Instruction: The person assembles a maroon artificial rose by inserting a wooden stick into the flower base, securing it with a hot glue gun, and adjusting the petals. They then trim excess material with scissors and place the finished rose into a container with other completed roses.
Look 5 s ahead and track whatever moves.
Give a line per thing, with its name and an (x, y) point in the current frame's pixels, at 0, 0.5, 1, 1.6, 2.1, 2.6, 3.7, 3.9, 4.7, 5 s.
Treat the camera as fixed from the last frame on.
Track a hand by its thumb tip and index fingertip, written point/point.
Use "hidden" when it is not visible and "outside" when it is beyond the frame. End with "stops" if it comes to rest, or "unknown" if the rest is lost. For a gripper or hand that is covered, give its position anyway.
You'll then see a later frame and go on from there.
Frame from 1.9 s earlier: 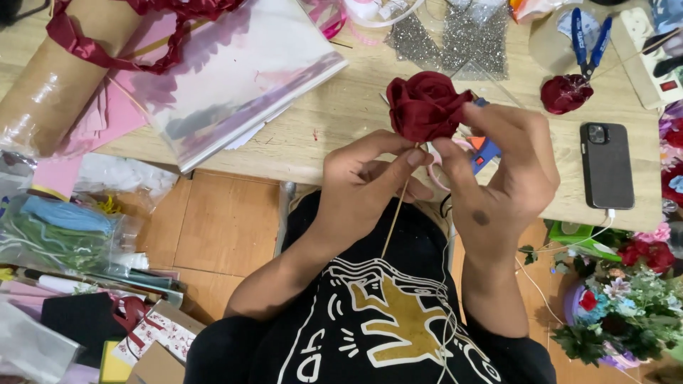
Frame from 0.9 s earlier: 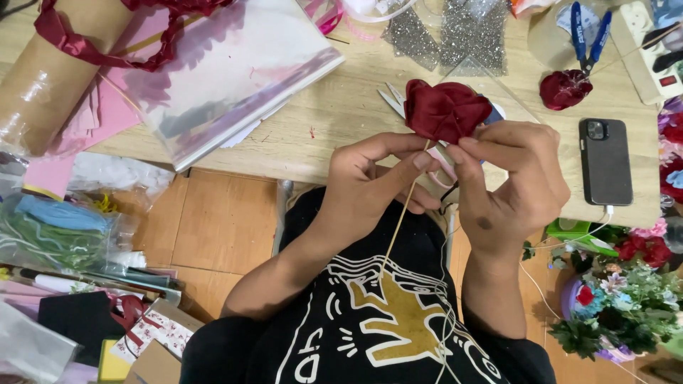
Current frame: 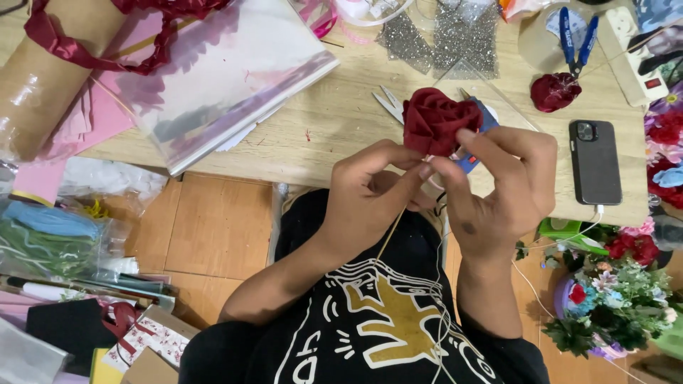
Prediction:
maroon rose on a wooden stick: (439, 122) (436, 121) (437, 117) (428, 114) (430, 121) (409, 113) (400, 112) (397, 115) (417, 127) (434, 136)
left hand: (426, 172)/(426, 161) (423, 165)/(425, 161) (422, 159)/(423, 154) (409, 153)/(409, 151) (410, 157)/(404, 158) (391, 148)/(386, 149) (390, 149)/(383, 152) (386, 151)/(381, 156) (398, 167)/(393, 163) (411, 176)/(406, 170)
right hand: (437, 160)/(465, 139) (437, 156)/(459, 143) (491, 160)/(490, 163) (475, 185)/(457, 176) (447, 154)/(465, 148) (445, 158)/(449, 148) (412, 139)/(421, 134) (424, 142)/(430, 132) (466, 165)/(470, 171) (456, 176)/(480, 160)

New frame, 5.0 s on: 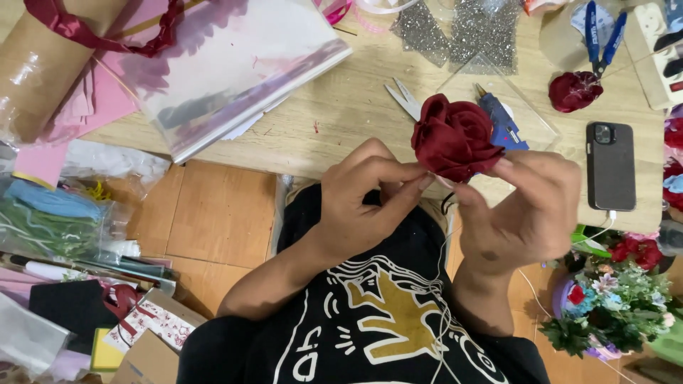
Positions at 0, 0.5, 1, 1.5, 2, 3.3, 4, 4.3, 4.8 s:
maroon rose on a wooden stick: (455, 138) (458, 128) (447, 142) (456, 158) (486, 195) (484, 130) (490, 143) (494, 142) (478, 108)
left hand: (427, 178)/(422, 172) (425, 162)/(428, 164) (410, 156)/(413, 145) (422, 154)/(424, 158) (442, 191)/(443, 193) (432, 146)/(443, 147) (444, 164)/(449, 166) (443, 164)/(453, 164) (438, 138)/(443, 137)
right hand: (475, 180)/(501, 165) (510, 162)/(497, 166) (493, 204)/(495, 184) (463, 243)/(508, 124) (585, 196)/(515, 82) (475, 172)/(521, 177) (492, 184)/(523, 174) (509, 188)/(577, 177) (573, 226)/(596, 230)

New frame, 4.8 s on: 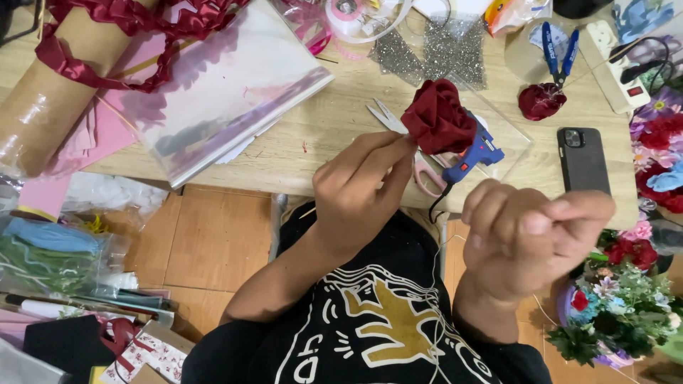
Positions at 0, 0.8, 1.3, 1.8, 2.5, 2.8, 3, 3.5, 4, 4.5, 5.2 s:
maroon rose on a wooden stick: (439, 117) (427, 105) (438, 111) (447, 87) (451, 86) (455, 103) (415, 72) (439, 94) (449, 210) (449, 238) (430, 241)
left hand: (408, 146)/(411, 145) (402, 137)/(404, 136) (397, 134)/(401, 129) (359, 134)/(355, 99) (427, 140)/(425, 138) (426, 157)/(425, 158) (408, 135)/(396, 133) (416, 146)/(405, 148) (425, 178)/(426, 173) (409, 185)/(406, 197) (407, 186)/(413, 189)
right hand: (530, 214)/(548, 215) (427, 173)/(426, 177) (384, 174)/(385, 163) (403, 170)/(397, 148) (345, 275)/(326, 240) (378, 232)/(377, 180) (385, 213)/(384, 170) (410, 163)/(405, 163) (451, 170)/(434, 164) (386, 249)/(414, 196) (412, 293)/(414, 175)

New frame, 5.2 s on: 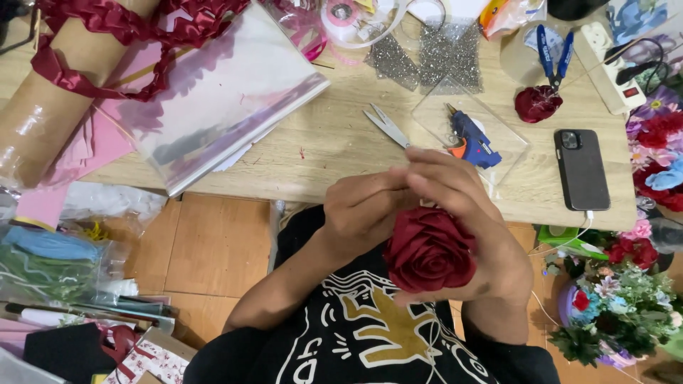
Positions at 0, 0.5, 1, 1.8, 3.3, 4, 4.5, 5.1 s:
maroon rose on a wooden stick: (430, 250) (437, 243) (426, 220) (426, 233) (370, 163) (369, 156) (352, 149) (359, 139)
pink-handled scissors: (403, 143) (403, 143) (403, 143) (403, 143) (403, 143) (403, 143) (418, 161) (422, 207)
blue hot glue gun: (473, 142) (473, 142) (473, 142) (473, 142) (517, 152) (511, 154) stops
left hand: (406, 194)/(412, 196) (419, 177)/(415, 172) (423, 158)/(416, 154) (433, 162)/(433, 168) (378, 182)/(369, 145) (376, 174)/(367, 135) (357, 157)/(344, 125) (356, 143)/(348, 128)
right hand: (413, 302)/(413, 184) (443, 262)/(423, 197) (474, 239)/(435, 169) (443, 248)/(419, 200) (502, 191)/(514, 176) (458, 182)/(463, 165) (427, 189)/(433, 171) (436, 231)/(433, 208)

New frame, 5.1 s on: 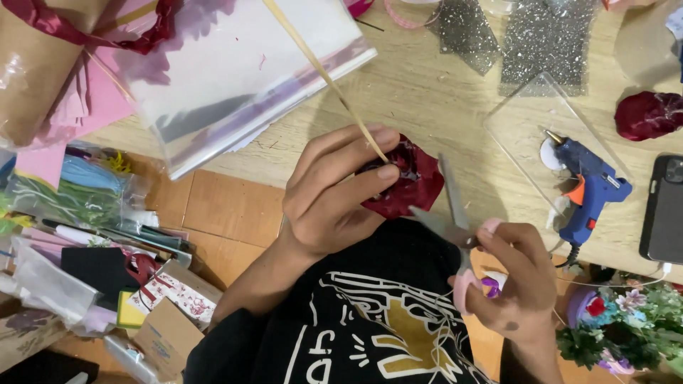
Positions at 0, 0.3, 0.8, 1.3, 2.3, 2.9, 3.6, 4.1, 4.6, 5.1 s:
maroon rose on a wooden stick: (406, 179) (404, 193) (405, 201) (402, 210) (409, 211) (400, 211) (402, 215) (406, 211) (408, 207) (409, 191)
pink-handled scissors: (463, 237) (486, 232) (493, 239) (495, 243) (490, 250) (499, 253) (502, 255) (528, 276) (479, 256) (461, 205)
left hand: (400, 179)/(393, 166) (413, 194)/(396, 174) (416, 204)/(397, 180) (417, 214)/(399, 189) (420, 223)/(410, 183) (414, 241)/(414, 175) (415, 241)/(417, 178) (415, 223)/(408, 175) (434, 217)/(414, 178) (416, 199)/(415, 161)
right hand: (473, 267)/(477, 245) (498, 246)/(485, 268) (496, 251)/(499, 275) (496, 260)/(501, 276) (491, 266)/(494, 293) (494, 267)/(501, 293) (499, 263)/(518, 256) (490, 281)/(528, 287) (479, 269)/(488, 263) (460, 229)/(483, 205)

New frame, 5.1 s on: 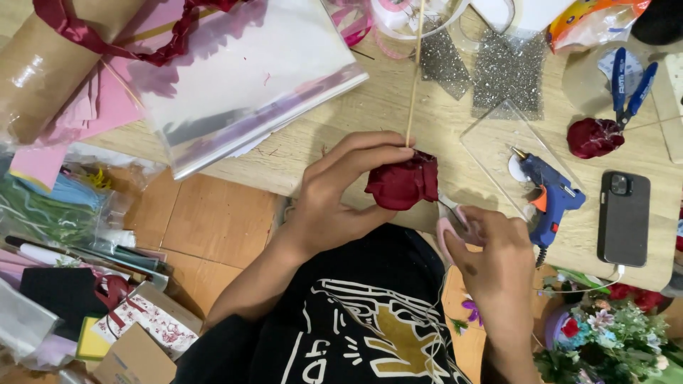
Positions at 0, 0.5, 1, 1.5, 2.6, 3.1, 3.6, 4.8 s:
maroon rose on a wooden stick: (402, 181) (425, 210) (436, 223) (438, 224) (445, 216) (433, 173) (438, 179) (456, 204)
pink-handled scissors: (444, 206) (422, 172) stops
left hand: (407, 191)/(408, 153) (433, 219)/(441, 186) (441, 228)/(453, 201) (442, 232)/(455, 204) (446, 216)/(469, 210) (434, 202)/(427, 146) (423, 190)/(437, 179) (440, 220)/(446, 210)
right hand: (443, 231)/(463, 209) (454, 219)/(466, 205) (468, 228)/(470, 230) (466, 232)/(475, 225) (475, 215)/(492, 190) (457, 209)/(457, 196) (449, 227)/(443, 200) (498, 202)/(492, 208)

